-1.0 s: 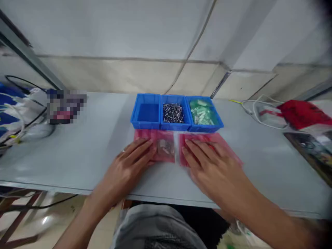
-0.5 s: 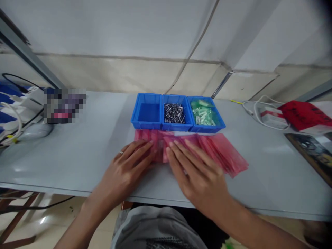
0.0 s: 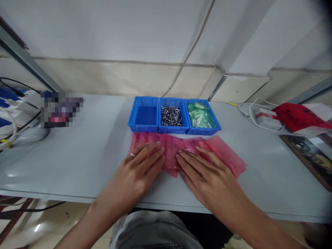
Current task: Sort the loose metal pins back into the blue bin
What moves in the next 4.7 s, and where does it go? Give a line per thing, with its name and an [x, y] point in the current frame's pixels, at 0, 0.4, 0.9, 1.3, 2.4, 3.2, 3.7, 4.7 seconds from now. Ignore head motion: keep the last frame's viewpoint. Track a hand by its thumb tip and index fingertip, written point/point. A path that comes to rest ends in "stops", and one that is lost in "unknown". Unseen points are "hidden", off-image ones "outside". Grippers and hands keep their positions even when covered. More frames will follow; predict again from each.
stack of pink plastic bags: [201, 153] [203, 151] [202, 149] [196, 149] [195, 151] [200, 153] [208, 154] [203, 154]
left hand: [156, 170]/[166, 158] [166, 169]/[169, 159] [156, 167]/[165, 155] [170, 168]/[177, 158] [167, 167]/[177, 154] [203, 171]/[206, 165] [217, 178]/[216, 168] [211, 176]/[212, 166]
right hand: [184, 173]/[177, 159] [179, 172]/[176, 155] [184, 168]/[174, 154] [206, 164]/[196, 154] [210, 170]/[199, 156] [221, 170]/[219, 152] [221, 173]/[214, 158] [234, 180]/[224, 168]

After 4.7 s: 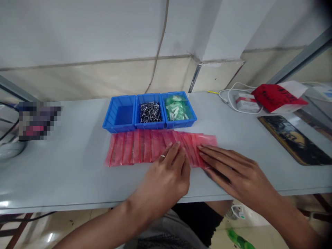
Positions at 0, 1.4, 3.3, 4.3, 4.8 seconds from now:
stack of pink plastic bags: [179, 146] [175, 145] [165, 147] stops
bunch of metal pins: [150, 113] [150, 113] [147, 113] [136, 131] [146, 131]
left hand: [184, 167]/[187, 156] [161, 164]/[168, 148] [138, 127]/[141, 118] [107, 106]/[113, 103] [113, 113]/[121, 109]
right hand: [210, 167]/[200, 157] [190, 159]/[180, 141] [149, 116]/[147, 115] [142, 131]/[139, 132] [157, 127]/[153, 133]

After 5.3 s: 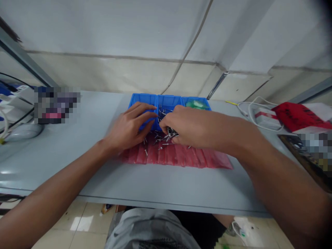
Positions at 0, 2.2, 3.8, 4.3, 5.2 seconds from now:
left hand: [152, 123]/[159, 117] [156, 126]/[162, 123] [147, 124]/[137, 129] [147, 134]/[139, 137] [167, 152]/[172, 148]
right hand: [179, 134]/[180, 138] [174, 124]/[166, 121] [168, 130]/[159, 138] [176, 116]/[163, 115] [171, 122]/[168, 122]

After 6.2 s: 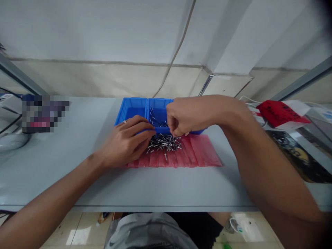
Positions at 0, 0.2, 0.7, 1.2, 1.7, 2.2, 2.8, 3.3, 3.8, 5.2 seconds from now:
bunch of metal pins: [164, 142] [164, 142] [164, 142] [164, 142] [164, 142] [164, 142] [164, 142] [164, 142] [164, 142] [152, 146]
left hand: [150, 140]/[157, 136] [161, 155]/[168, 145] [160, 151]/[171, 139] [149, 130]/[154, 123] [149, 130]/[152, 122] [148, 130]/[152, 124] [149, 130]/[153, 124] [149, 129]/[153, 125] [149, 128]/[153, 125] [136, 116]/[142, 117]
right hand: [181, 131]/[184, 136] [183, 129]/[186, 132] [167, 119]/[156, 118] [165, 116]/[157, 118] [164, 120]/[157, 126] [164, 120]/[162, 123] [160, 121]/[159, 124] [160, 121]/[159, 125] [154, 126]/[157, 128] [143, 137]/[147, 140]

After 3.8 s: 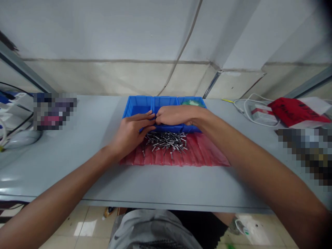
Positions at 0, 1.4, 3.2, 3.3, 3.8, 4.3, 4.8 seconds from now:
bunch of metal pins: [167, 140] [158, 144] [167, 141] stops
left hand: [154, 126]/[158, 123] [142, 114]/[147, 115] [154, 130]/[158, 122] [154, 129]/[158, 123] stops
right hand: [159, 124]/[162, 125] [148, 135]/[152, 138] [179, 113]/[175, 116] [172, 115]/[166, 117] [171, 123]/[165, 131] [172, 126]/[164, 127] [177, 122]/[170, 125]

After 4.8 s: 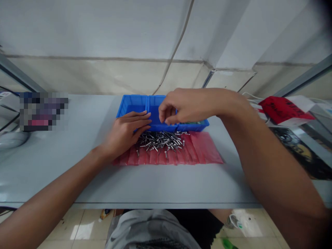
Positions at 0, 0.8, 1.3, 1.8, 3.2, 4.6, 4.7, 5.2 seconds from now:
small green parts bag: hidden hidden hidden hidden [163, 134] [122, 150] [124, 150] [125, 151]
bunch of green parts bags: hidden hidden hidden hidden [180, 134] [191, 141] [192, 138] [192, 119]
left hand: [150, 126]/[155, 122] [150, 127]/[155, 123] [149, 127]/[154, 119] [149, 129]/[153, 118] [162, 138]/[161, 129] [122, 144]/[120, 129] [123, 144]/[120, 130] [122, 159]/[127, 148]
right hand: [171, 121]/[164, 125] [162, 111]/[158, 114] [175, 109]/[166, 114] unknown

